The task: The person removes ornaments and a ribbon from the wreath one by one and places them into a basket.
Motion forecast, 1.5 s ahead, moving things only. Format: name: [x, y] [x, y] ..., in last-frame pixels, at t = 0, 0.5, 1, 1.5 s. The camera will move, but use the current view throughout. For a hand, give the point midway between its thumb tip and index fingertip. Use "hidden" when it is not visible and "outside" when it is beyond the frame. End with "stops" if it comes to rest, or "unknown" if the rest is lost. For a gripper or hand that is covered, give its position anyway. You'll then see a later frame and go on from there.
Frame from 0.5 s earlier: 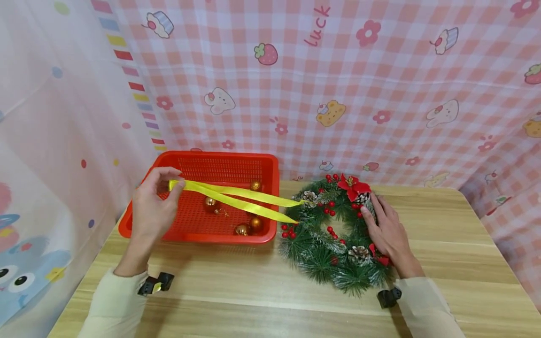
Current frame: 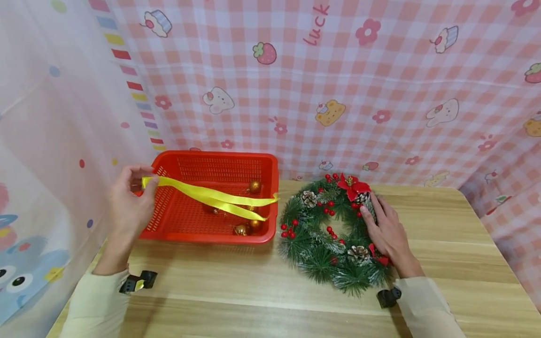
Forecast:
yellow ribbon: [207, 195] [195, 202] [200, 218] [204, 222]
left hand: [159, 173] [159, 171] [180, 175] [191, 179]

